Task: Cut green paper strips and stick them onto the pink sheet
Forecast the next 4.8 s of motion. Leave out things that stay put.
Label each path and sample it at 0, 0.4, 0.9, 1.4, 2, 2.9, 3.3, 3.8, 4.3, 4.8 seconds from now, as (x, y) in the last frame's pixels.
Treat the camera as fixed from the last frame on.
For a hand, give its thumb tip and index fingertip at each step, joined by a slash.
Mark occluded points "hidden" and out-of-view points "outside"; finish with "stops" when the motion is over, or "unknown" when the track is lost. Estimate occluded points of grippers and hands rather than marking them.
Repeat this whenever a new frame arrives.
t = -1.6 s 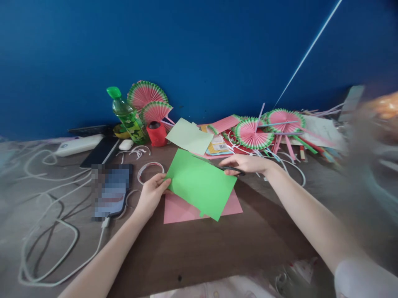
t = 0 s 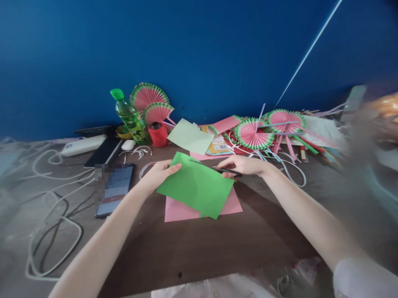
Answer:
bright green paper sheet: (197, 185) (206, 186) (207, 186) (206, 186) (209, 193) (179, 167) (171, 159) (167, 155) (174, 157) (176, 160)
black-handled scissors: (220, 171) (220, 168) (219, 168) (220, 168) (218, 169) (221, 160) (224, 168) (223, 175) (221, 178) (220, 179)
left hand: (183, 166)/(184, 169) (194, 166)/(193, 169) (194, 166)/(196, 168) (196, 167)/(196, 169) (200, 170)/(201, 172) (167, 154)/(167, 152) (160, 152)/(158, 146) (154, 149)/(153, 143) (158, 151)/(159, 145) (162, 152)/(163, 145)
right hand: (222, 177)/(212, 174) (218, 175)/(210, 172) (218, 174)/(211, 172) (218, 176)/(211, 173) (213, 175)/(210, 175) (224, 166)/(218, 168) (228, 175)/(224, 178) (227, 181)/(221, 182) (228, 185)/(216, 186) (228, 189)/(216, 187)

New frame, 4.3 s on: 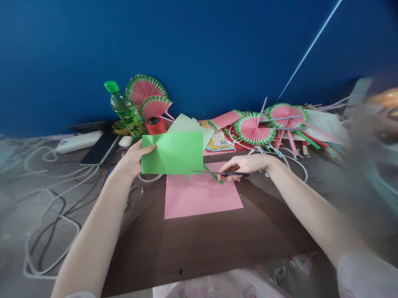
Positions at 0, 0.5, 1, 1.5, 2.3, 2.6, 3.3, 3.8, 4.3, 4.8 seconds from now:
bright green paper sheet: (173, 153) (175, 156) (176, 157) (177, 157) (177, 157) (175, 152) (165, 140) (173, 141) stops
black-handled scissors: (221, 174) (220, 175) (220, 175) (221, 175) (222, 175) (222, 172) (212, 163) (207, 160) stops
left hand: (157, 147)/(157, 140) (161, 148)/(161, 141) (161, 148)/(162, 142) (161, 148)/(162, 142) (162, 149)/(163, 142) (161, 151)/(160, 143) (152, 145)/(149, 137) (161, 145)/(157, 138) (162, 147)/(157, 137) (163, 147)/(160, 140)
right hand: (229, 181)/(216, 182) (229, 185)/(216, 184) (228, 185)/(216, 184) (227, 181)/(217, 182) (229, 183)/(219, 183) (226, 178)/(218, 181) (216, 169)/(211, 172) (207, 167)/(203, 168) stops

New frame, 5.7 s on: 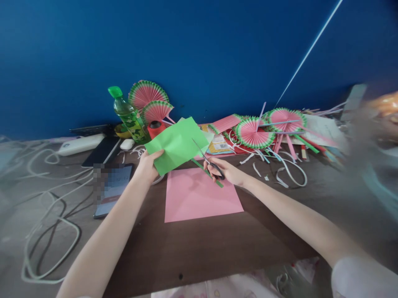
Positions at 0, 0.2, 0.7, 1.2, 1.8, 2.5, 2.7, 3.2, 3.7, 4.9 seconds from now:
bright green paper sheet: (177, 145) (177, 145) (171, 145) (165, 150) (166, 155) stops
black-handled scissors: (208, 161) (209, 162) (210, 161) (215, 184) (217, 187) (239, 155) (239, 159) (247, 161) stops
long green paper strip: (204, 170) (204, 170) (204, 170) (204, 170) (204, 170) (204, 170) (204, 170) (208, 174) (212, 184) (210, 182)
short green paper strip: hidden hidden hidden (204, 182) (204, 182) (207, 186) (207, 187) (191, 184) (182, 179) (183, 182)
left hand: (164, 151)/(162, 143) (164, 151)/(162, 143) (161, 150)/(158, 142) (157, 152)/(150, 144) (188, 179)/(204, 183) (195, 186)/(211, 182) (193, 188)/(209, 182) (184, 194)/(191, 182) (180, 193)/(180, 177) (180, 193)/(180, 184)
right hand: (206, 167)/(207, 170) (207, 167)/(207, 171) (208, 166)/(208, 169) (220, 194)/(219, 190) (223, 196)/(219, 192) (247, 164)/(241, 159) (244, 160)/(242, 157) (212, 180)/(223, 173) (216, 180)/(223, 174) (196, 183)/(206, 171)

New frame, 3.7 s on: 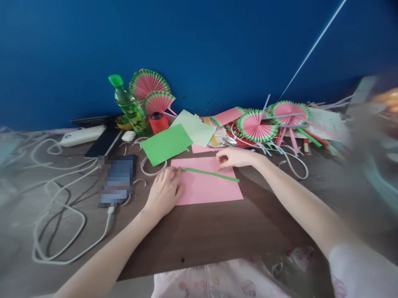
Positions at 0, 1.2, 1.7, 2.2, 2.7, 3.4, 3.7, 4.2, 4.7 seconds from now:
thin white tape roll: (154, 166) (154, 166) (154, 166) (154, 166) (154, 166) (154, 166) (156, 165) (146, 159) (162, 148)
left hand: (181, 183)/(181, 169) (181, 184)/(181, 175) (182, 184)/(186, 175) (182, 185)/(186, 175) (168, 179)/(176, 174) (167, 178)/(173, 176) (160, 170)/(158, 170) (145, 153)/(145, 156) (156, 146)/(156, 149)
right hand: (217, 172)/(224, 166) (197, 175)/(207, 163) (202, 171)/(210, 164) (215, 173)/(220, 168) (215, 174)/(220, 168) (214, 174)/(220, 168) (216, 166)/(219, 167) (215, 164)/(218, 166) (212, 153)/(214, 158)

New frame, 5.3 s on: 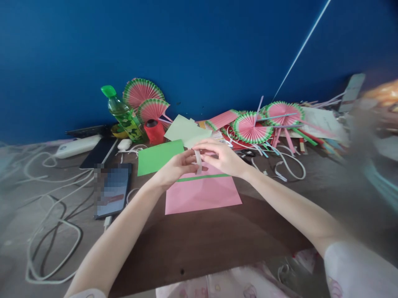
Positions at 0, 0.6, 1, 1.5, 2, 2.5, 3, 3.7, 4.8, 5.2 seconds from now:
left hand: (201, 166)/(205, 152) (201, 162)/(205, 152) (200, 163)/(198, 157) (199, 160)/(190, 154) (199, 158)/(192, 158) (195, 158)/(192, 161) (197, 158)/(192, 162) (195, 154)/(190, 158) (195, 158)/(195, 157) (197, 163)/(195, 155)
right hand: (204, 156)/(190, 151) (203, 156)/(191, 155) (201, 158)/(198, 161) (203, 155)/(196, 155) (202, 156)/(199, 158) (199, 160)/(202, 162) stops

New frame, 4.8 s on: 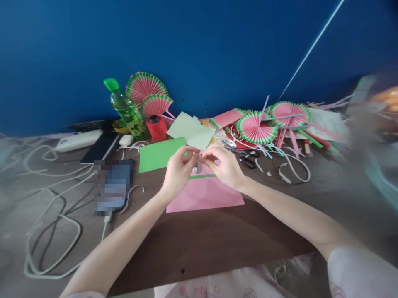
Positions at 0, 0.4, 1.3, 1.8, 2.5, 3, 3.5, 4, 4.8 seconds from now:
thin white tape roll: (200, 163) (201, 162) (194, 155) (195, 153) (192, 153) (194, 157) (193, 162) (199, 166) (164, 159)
short piece of white tape: hidden hidden hidden hidden hidden hidden hidden (207, 155) (200, 163)
left hand: (199, 156)/(199, 155) (201, 161)/(198, 153) (197, 157)/(192, 145) (199, 162)/(197, 141) (193, 155)/(192, 137) (199, 161)/(195, 137) (194, 157)/(201, 148) (195, 164)/(210, 152) (164, 163)/(171, 153)
right hand: (202, 159)/(205, 162) (203, 159)/(205, 162) (203, 164)/(202, 169) (204, 162)/(203, 166) (205, 167)/(202, 171) (205, 162)/(206, 160) (207, 155)/(211, 152) (216, 154)/(220, 145) (213, 151)/(212, 150)

